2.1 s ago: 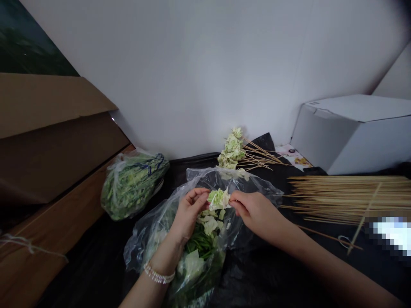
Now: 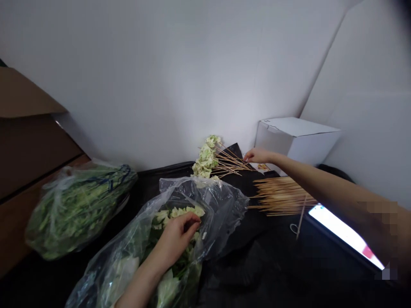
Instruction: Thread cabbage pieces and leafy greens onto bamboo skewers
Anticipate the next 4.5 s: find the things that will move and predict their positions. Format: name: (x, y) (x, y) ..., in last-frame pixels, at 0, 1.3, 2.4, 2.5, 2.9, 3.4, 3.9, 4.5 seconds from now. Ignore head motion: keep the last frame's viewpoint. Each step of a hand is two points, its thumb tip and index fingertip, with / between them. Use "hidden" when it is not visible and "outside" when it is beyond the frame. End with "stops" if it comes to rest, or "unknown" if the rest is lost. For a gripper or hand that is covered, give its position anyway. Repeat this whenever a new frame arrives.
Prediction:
bamboo skewer: hidden (270, 180) (244, 198) (237, 211) (240, 222) (242, 224) (240, 209) (243, 214)
white cabbage piece: hidden hidden hidden hidden hidden (190, 214) (186, 220) (185, 223)
left hand: (201, 223)/(201, 226) (187, 242)/(197, 214) (180, 227)/(197, 219) unknown
right hand: (244, 162)/(244, 161) (255, 180)/(256, 185) (221, 200)/(216, 205) (221, 222)/(213, 227) (231, 243)/(223, 249) (234, 242)/(225, 248) (217, 215)/(215, 222) (222, 222)/(218, 225)

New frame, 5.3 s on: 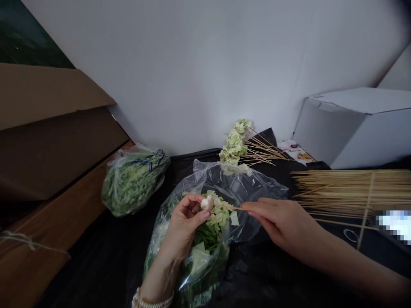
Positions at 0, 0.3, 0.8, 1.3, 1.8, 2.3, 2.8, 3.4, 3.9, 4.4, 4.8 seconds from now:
bamboo skewer: (283, 215) (281, 217) (279, 222) (279, 248) (279, 258) (290, 247) (281, 220) (281, 221) (280, 222) (286, 213) (286, 214)
white cabbage piece: (207, 204) (210, 205) (211, 201) (199, 229) (207, 241) (232, 228) (236, 202) (237, 201) (233, 200) (234, 195) (232, 196)
white cabbage piece: hidden hidden hidden hidden hidden hidden hidden hidden (221, 196) (214, 181) (217, 182)
left hand: (213, 212)/(205, 203) (217, 214)/(207, 204) (208, 205)/(205, 190) (197, 222)/(210, 222) (209, 232)/(219, 234) (230, 233)/(233, 219) (209, 209)/(219, 206) (212, 204)/(215, 202) (215, 201)/(219, 193) (214, 189)/(212, 185) (217, 191)/(214, 185)
right hand: (255, 214)/(238, 213) (252, 215)/(238, 217) (250, 216)/(238, 216) (254, 246)/(235, 240) (251, 259)/(240, 265) (254, 238)/(241, 246) (252, 212)/(241, 214) (252, 212)/(242, 212) (252, 210)/(238, 204) (256, 203)/(242, 202) (256, 205)/(240, 202)

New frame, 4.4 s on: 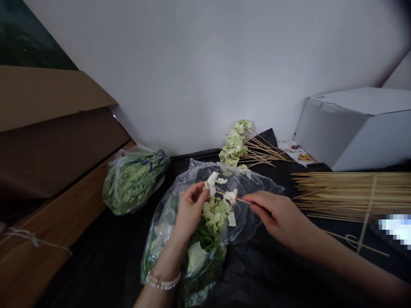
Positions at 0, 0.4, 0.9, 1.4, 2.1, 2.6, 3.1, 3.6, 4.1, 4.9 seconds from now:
white cabbage piece: (231, 197) (229, 198) (229, 200) (235, 188) (236, 187) (235, 189) (235, 192) (234, 192) (234, 192) (230, 199)
white cabbage piece: (211, 182) (214, 183) (220, 184) (228, 183) (229, 183) (228, 185) (228, 186) (228, 187) (227, 188) (223, 195)
pale green cabbage piece: hidden hidden hidden hidden hidden hidden hidden hidden (217, 201) (208, 190)
left hand: (211, 190)/(210, 186) (214, 193)/(211, 186) (215, 195)/(216, 189) (218, 199)/(218, 194) (232, 217)/(237, 209) (216, 196)/(213, 195) (223, 213)/(234, 210) (215, 211)/(227, 204) (219, 217)/(225, 213) (209, 190)/(205, 189)
right hand: (253, 205)/(240, 204) (253, 207)/(237, 203) (254, 210)/(236, 203) (259, 200)/(243, 193) (260, 199)/(244, 191) (260, 201)/(243, 194) (259, 202)/(242, 195) (259, 202)/(242, 196) (259, 202)/(242, 198) (254, 207)/(237, 204)

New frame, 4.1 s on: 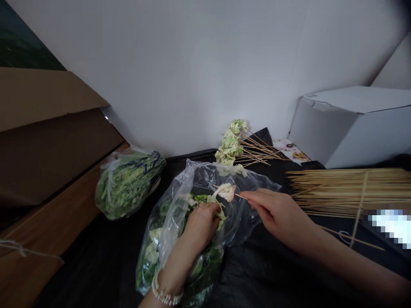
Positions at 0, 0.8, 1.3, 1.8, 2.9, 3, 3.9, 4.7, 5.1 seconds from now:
bamboo skewer: (279, 211) (277, 216) (276, 217) (275, 217) (275, 221) (273, 220) (290, 152) (252, 150) (253, 153)
white cabbage piece: (229, 193) (226, 200) (226, 201) (226, 202) (227, 204) (225, 203) (283, 116) hidden hidden
white cabbage piece: (222, 189) (219, 197) (219, 197) (219, 197) (221, 199) (220, 199) (282, 111) hidden hidden
pale green cabbage piece: (213, 203) (203, 191) (205, 191) (205, 192) (214, 196) (213, 196) (281, 102) hidden hidden
left hand: (215, 219)/(222, 214) (204, 192)/(201, 191) (211, 196)/(204, 192) (210, 196)/(204, 193) (214, 201)/(214, 198) (213, 201)/(212, 197) (217, 205)/(221, 197) (216, 204)/(220, 200) (216, 205)/(220, 201)
right hand: (254, 202)/(237, 199) (249, 208)/(233, 205) (249, 209)/(233, 205) (249, 210)/(232, 204) (249, 212)/(233, 209) (246, 211)/(235, 212) (286, 145)/(283, 147) (243, 148)/(243, 148) unknown

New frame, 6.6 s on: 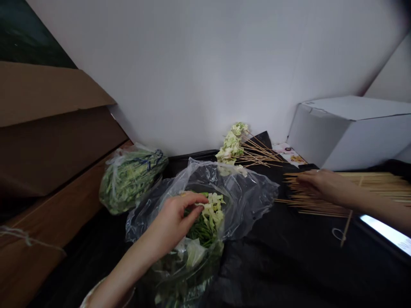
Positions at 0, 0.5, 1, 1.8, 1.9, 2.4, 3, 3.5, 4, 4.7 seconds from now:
bamboo skewer: hidden (316, 180) (262, 201) (272, 221) (272, 220) (268, 210) (269, 207) (269, 215) (271, 205) (273, 204)
pale green cabbage piece: hidden hidden hidden hidden (212, 200) (217, 197) (215, 196) (223, 201) (226, 198) (226, 196)
left hand: (204, 205)/(211, 203) (213, 231)/(221, 207) (211, 203)/(217, 196) (212, 203)/(211, 204) (212, 209)/(213, 205) (215, 195)/(209, 195) (217, 196)/(212, 194) (221, 203)/(220, 202) (208, 193)/(210, 200) (212, 198)/(210, 198)

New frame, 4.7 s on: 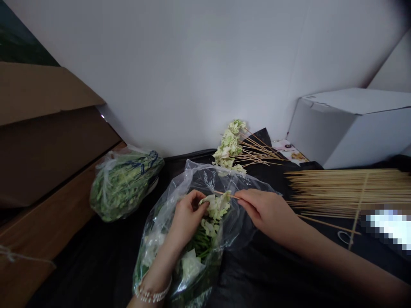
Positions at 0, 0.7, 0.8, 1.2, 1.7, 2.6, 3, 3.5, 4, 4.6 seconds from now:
bamboo skewer: (275, 210) (273, 209) (273, 210) (273, 217) (274, 206) (271, 214) (270, 214) (273, 219) (273, 222) (272, 227)
pale green cabbage piece: (224, 201) (221, 199) (220, 199) (222, 203) (226, 188) (222, 203) (222, 202) (223, 205) stops
pale green cabbage piece: (207, 202) (205, 193) (204, 193) (210, 197) (222, 190) (217, 204) (217, 204) (218, 207) stops
white cabbage piece: hidden hidden hidden hidden hidden (204, 194) (204, 193) (209, 199) stops
left hand: (209, 203)/(207, 203) (206, 197)/(201, 197) (207, 198)/(202, 197) (210, 201)/(209, 200) (207, 207)/(212, 205) (208, 200)/(204, 194) (209, 198)/(204, 193) (214, 203)/(209, 198) stops
right hand: (241, 201)/(234, 202) (242, 205)/(227, 197) (242, 206)/(227, 198) (243, 208)/(229, 202) (246, 195)/(234, 192) (241, 207)/(229, 207) (241, 208)/(229, 207) (242, 211)/(230, 211) (241, 215)/(232, 213) (241, 216)/(229, 216)

